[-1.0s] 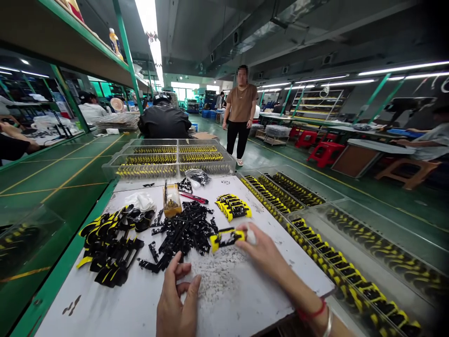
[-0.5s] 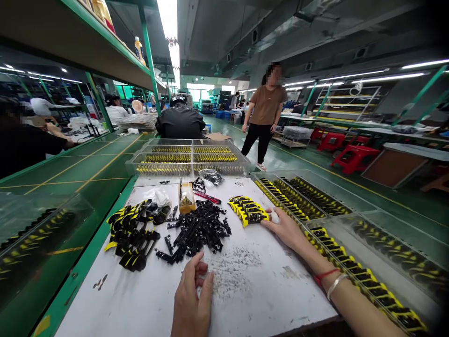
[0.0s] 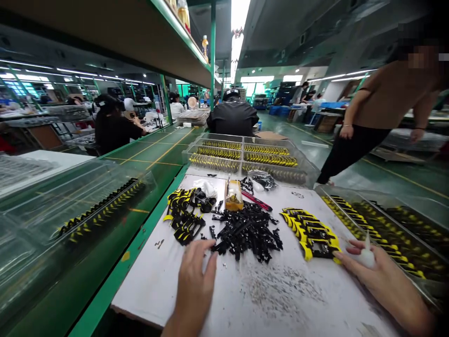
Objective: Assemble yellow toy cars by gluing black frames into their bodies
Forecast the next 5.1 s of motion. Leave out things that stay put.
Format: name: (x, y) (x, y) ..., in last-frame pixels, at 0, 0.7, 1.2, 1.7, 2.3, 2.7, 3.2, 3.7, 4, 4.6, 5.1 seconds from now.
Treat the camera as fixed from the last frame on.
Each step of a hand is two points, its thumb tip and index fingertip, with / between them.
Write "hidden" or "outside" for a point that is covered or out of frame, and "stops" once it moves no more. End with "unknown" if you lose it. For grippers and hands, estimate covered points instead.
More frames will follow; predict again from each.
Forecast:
yellow and black toy car body: (323, 250) (321, 238) (316, 238) (322, 251) stops
yellow and black toy car body: hidden (194, 233) (193, 234) (200, 234) (255, 300) (257, 284) (248, 269) (239, 262) (235, 260) (238, 260) (232, 255)
small black plastic frame: hidden hidden hidden hidden hidden hidden hidden (280, 264) (281, 267) (251, 279) (241, 264)
small white glue bottle: (367, 256) (361, 250) (352, 246) (389, 256) (285, 297) (311, 262) (305, 262) (299, 262) (292, 265) (277, 272) (267, 288)
left hand: (213, 256)/(216, 244) (191, 241)/(185, 235) (192, 242)/(188, 243) (190, 253)/(192, 248) (246, 308)/(236, 276) (244, 282)/(242, 264) (244, 278)/(238, 267) (238, 270)/(228, 250) (236, 269)/(233, 253) (238, 273)/(241, 273) (234, 267)/(236, 265)
right hand: (338, 249)/(347, 246) (335, 245)/(339, 239) (329, 240)/(338, 237) (347, 248)/(344, 241) (262, 296)/(258, 287) (290, 261)/(285, 257) (280, 252)/(278, 241) (293, 265)/(280, 254) (288, 268)/(281, 264) (257, 285)/(256, 277) (257, 273)/(249, 276)

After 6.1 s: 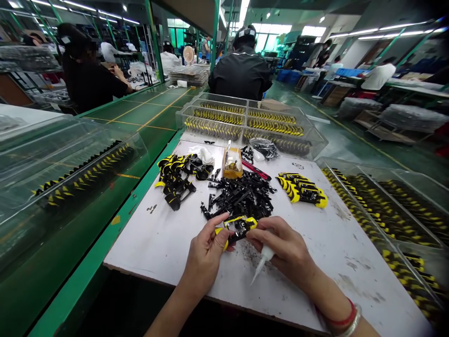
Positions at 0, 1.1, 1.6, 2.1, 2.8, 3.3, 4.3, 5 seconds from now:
yellow and black toy car body: (235, 228) (236, 233) (237, 235) (237, 234) (238, 233) (235, 235) (238, 239) (239, 238)
small black plastic frame: (240, 230) (238, 235) (238, 237) (237, 236) (240, 235) (237, 237) (239, 242) (240, 242)
left hand: (227, 229)/(227, 215) (228, 225)/(230, 218) (229, 226)/(231, 218) (229, 229)/(231, 218) (231, 236)/(234, 220) (228, 233)/(231, 220) (235, 234)/(235, 222) (234, 233)/(236, 221)
right hand: (257, 236)/(248, 238) (254, 239)/(248, 239) (255, 241)/(249, 242) (255, 243)/(249, 244) (255, 244)/(249, 241) (251, 242)/(248, 242) (255, 251)/(253, 251) (255, 253)/(255, 253)

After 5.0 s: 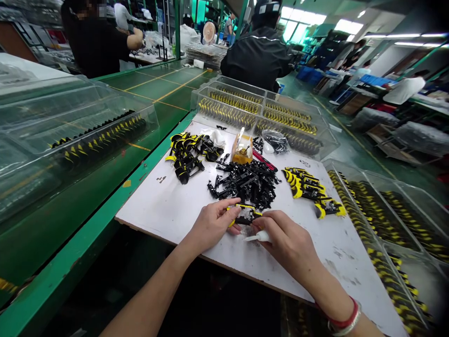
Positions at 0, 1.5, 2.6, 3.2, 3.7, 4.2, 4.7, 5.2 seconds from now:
small white glue bottle: (262, 236) (262, 240) (272, 245) (264, 239) (261, 235) stops
left hand: (240, 208)/(242, 200) (245, 219)/(243, 201) (247, 228)/(247, 204) (245, 220)/(244, 202) (244, 217)/(243, 201) stops

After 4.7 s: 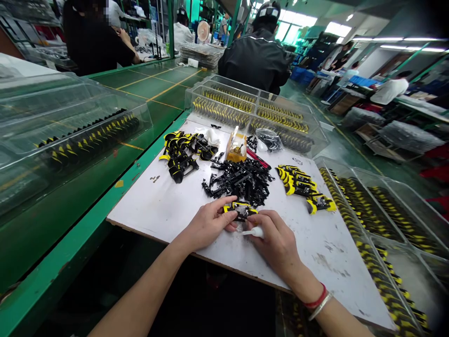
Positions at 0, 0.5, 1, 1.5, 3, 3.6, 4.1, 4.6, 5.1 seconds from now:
small white glue bottle: (256, 232) (253, 231) (254, 236) (257, 230) (272, 219) (271, 216) (272, 215) (270, 215) (277, 213)
left hand: (237, 212)/(238, 197) (239, 213)/(237, 198) (239, 215)/(239, 201) (240, 213)/(239, 200) (242, 220)/(240, 203) (240, 217)/(238, 201) (240, 215)/(238, 200) (238, 212)/(236, 199) (226, 204)/(227, 193)
right hand: (252, 224)/(249, 221) (248, 225)/(249, 224) (252, 227)/(250, 229) (256, 227)/(251, 227) (254, 225)/(252, 216) (252, 221)/(250, 215) (255, 223)/(253, 215) (252, 220)/(250, 214) (256, 216)/(254, 211)

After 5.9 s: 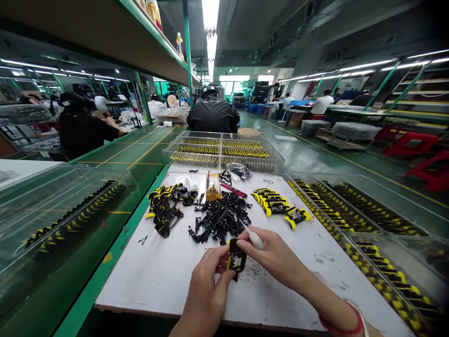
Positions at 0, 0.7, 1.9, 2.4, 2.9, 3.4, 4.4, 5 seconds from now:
yellow and black toy car body: (236, 258) (226, 258) (219, 247) stops
small black plastic frame: (237, 261) (228, 258) (220, 245) stops
small white glue bottle: (255, 240) (225, 227) (236, 234) (234, 234) (238, 233) (237, 232) (245, 235) (245, 236)
left hand: (228, 270)/(233, 251) (224, 276)/(220, 240) (223, 258)/(213, 238) stops
right hand: (238, 240)/(241, 248) (224, 234)/(228, 238) (234, 231)/(235, 228) (232, 232)/(233, 229) (234, 231)/(235, 228) (232, 230)/(233, 228) (240, 233)/(241, 234) (238, 235)/(240, 235)

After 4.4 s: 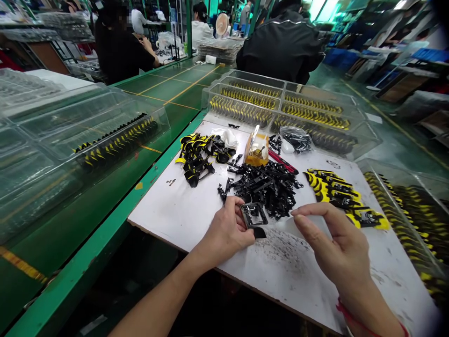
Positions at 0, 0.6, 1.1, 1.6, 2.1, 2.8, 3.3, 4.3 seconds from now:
small white glue bottle: (303, 221) (303, 222) (330, 206) (312, 160) (331, 153) (317, 196) (318, 203) (404, 168)
thin metal pick: hidden hidden hidden hidden (300, 141) (271, 196) (278, 211) (353, 151)
right hand: (297, 216)/(295, 216) (294, 217)/(294, 217) (341, 194)/(328, 195) (286, 158)/(288, 160) (299, 146)/(299, 145) (287, 187)/(287, 186) (289, 199)/(287, 197) (354, 156)/(355, 154)

